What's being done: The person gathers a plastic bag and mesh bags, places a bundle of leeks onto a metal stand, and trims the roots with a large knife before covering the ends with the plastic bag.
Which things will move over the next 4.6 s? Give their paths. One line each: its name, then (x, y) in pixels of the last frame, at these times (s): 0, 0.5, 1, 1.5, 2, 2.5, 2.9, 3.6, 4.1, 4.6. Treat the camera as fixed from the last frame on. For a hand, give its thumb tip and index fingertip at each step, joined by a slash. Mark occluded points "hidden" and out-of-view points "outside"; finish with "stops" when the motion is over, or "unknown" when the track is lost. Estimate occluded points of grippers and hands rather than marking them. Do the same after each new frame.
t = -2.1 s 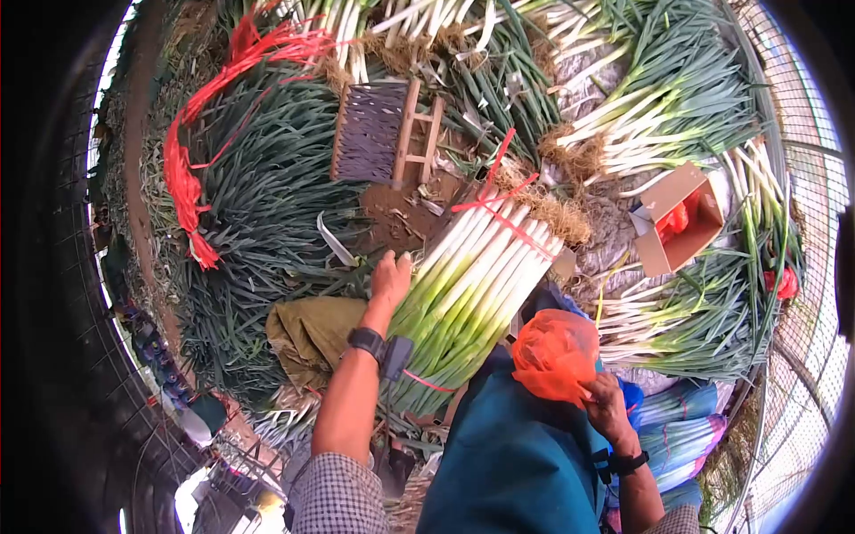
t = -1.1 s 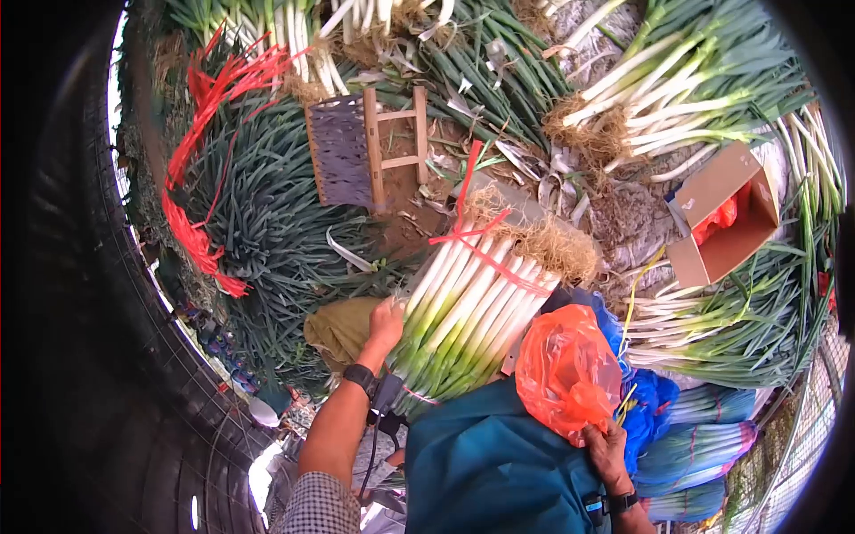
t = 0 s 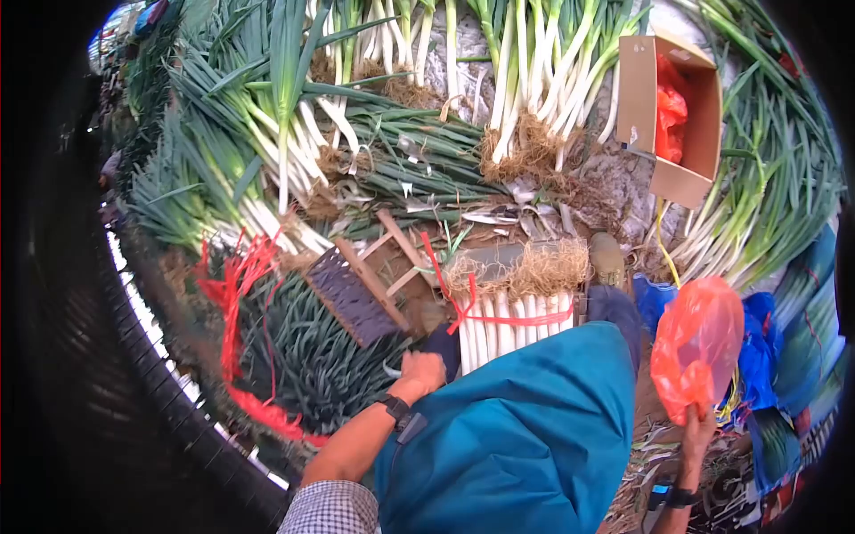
orange plastic bag: (696, 347) (678, 373) (665, 352) (665, 316) (601, 173) (610, 177) stops
leek bundle tied with red ribbon: (516, 307) (516, 307) (516, 307) (516, 307) (516, 307) (520, 308) (545, 311) (514, 312) (518, 314) (511, 289)
metal stand with prongs: (501, 256) (501, 256) (501, 256) (501, 256) (501, 256) (501, 256) (501, 256) (501, 256) (511, 269) (489, 207)
wooden folding stool with woven seat: (370, 283) (358, 280) (337, 250) stops
left hand: (443, 372)/(437, 367) (387, 317)/(386, 312) (386, 266)/(382, 253) (493, 304)/(483, 279) (449, 281)/(434, 281) (503, 249)/(513, 264) (515, 289)/(525, 272) (532, 328)/(517, 291) (532, 327)/(522, 298) (527, 323)/(518, 297)
right hand: (691, 406)/(691, 402) (645, 420)/(645, 420) (672, 407)/(673, 400) (668, 365)/(675, 356) (609, 279)/(615, 263) (507, 296)/(518, 275) (487, 341)/(489, 314) (592, 237)/(593, 234) (483, 243)/(507, 252) (457, 185)/(477, 186)

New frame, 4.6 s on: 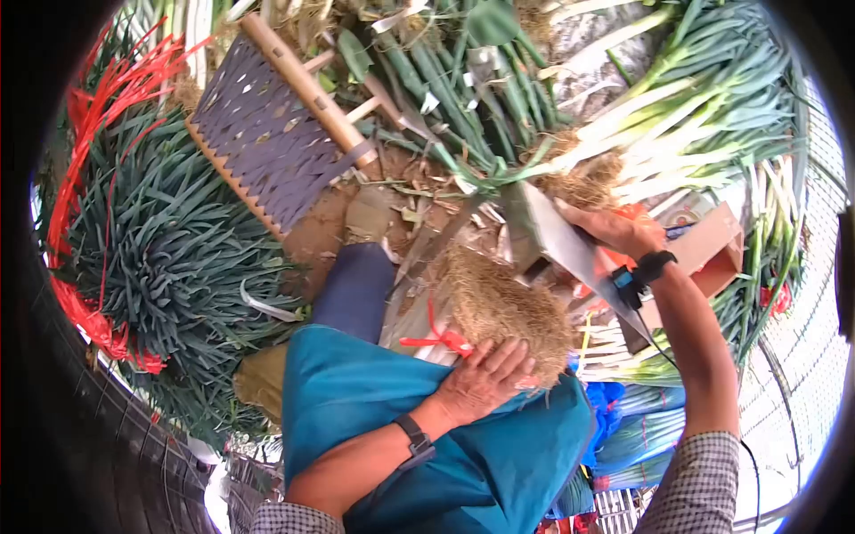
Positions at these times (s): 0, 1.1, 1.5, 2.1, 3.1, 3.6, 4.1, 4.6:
leek bundle tied with red ribbon: (492, 320) (488, 315) (495, 320) (483, 313) (530, 331) (509, 319) (522, 324) (518, 316)
metal stand with prongs: (561, 247) (560, 204) (792, 155) (546, 53) (481, 18) stops
left hand: (517, 386)/(526, 361) (511, 389)/(529, 355) (504, 391)/(532, 356) (503, 380)/(529, 354) (506, 393)/(530, 353) (507, 393)/(524, 357) (481, 300)/(475, 277) (518, 260)/(501, 265)
right hand: (562, 204)/(554, 204) (631, 246)/(619, 230) (816, 221)/(812, 215) (565, 78)/(567, 63) (590, 328)/(558, 328) (544, 258)/(514, 256) (522, 354)/(522, 305) (530, 352)/(530, 308)

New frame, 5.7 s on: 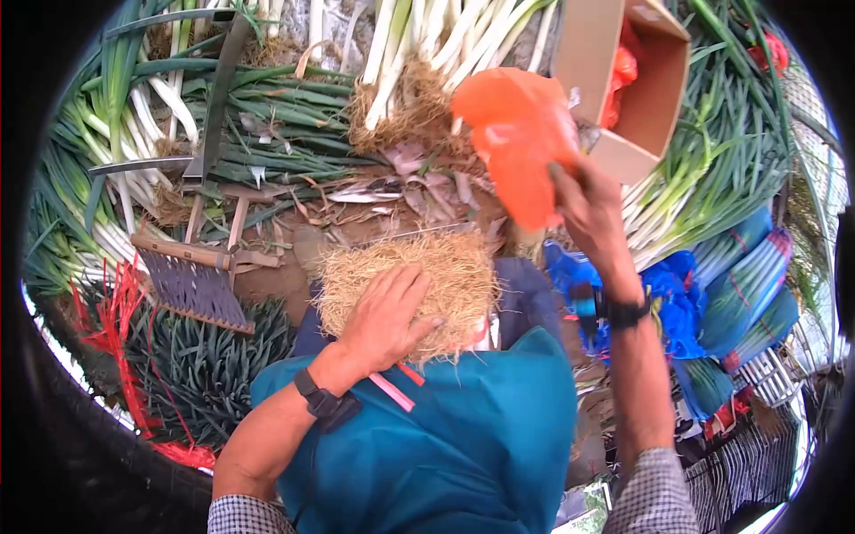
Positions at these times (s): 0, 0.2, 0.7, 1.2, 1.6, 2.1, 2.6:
orange plastic bag: (521, 140) (574, 158) (598, 132) (555, 163) (553, 177) (456, 117) (409, 126)
leek bundle tied with red ribbon: (407, 296) (399, 304) (437, 320) stops
left hand: (436, 320)/(426, 276) (445, 325)/(446, 289) (503, 284)/(601, 258) (522, 220)/(559, 154) (522, 214)/(556, 190) (428, 141)/(431, 128) (307, 205)/(305, 166)
right hand: (558, 168)/(559, 164) (699, 198)/(689, 172) (636, 235)/(625, 213) (615, 269)/(590, 236) (613, 298)/(585, 287) (553, 170)/(599, 117) (565, 113)/(563, 102)

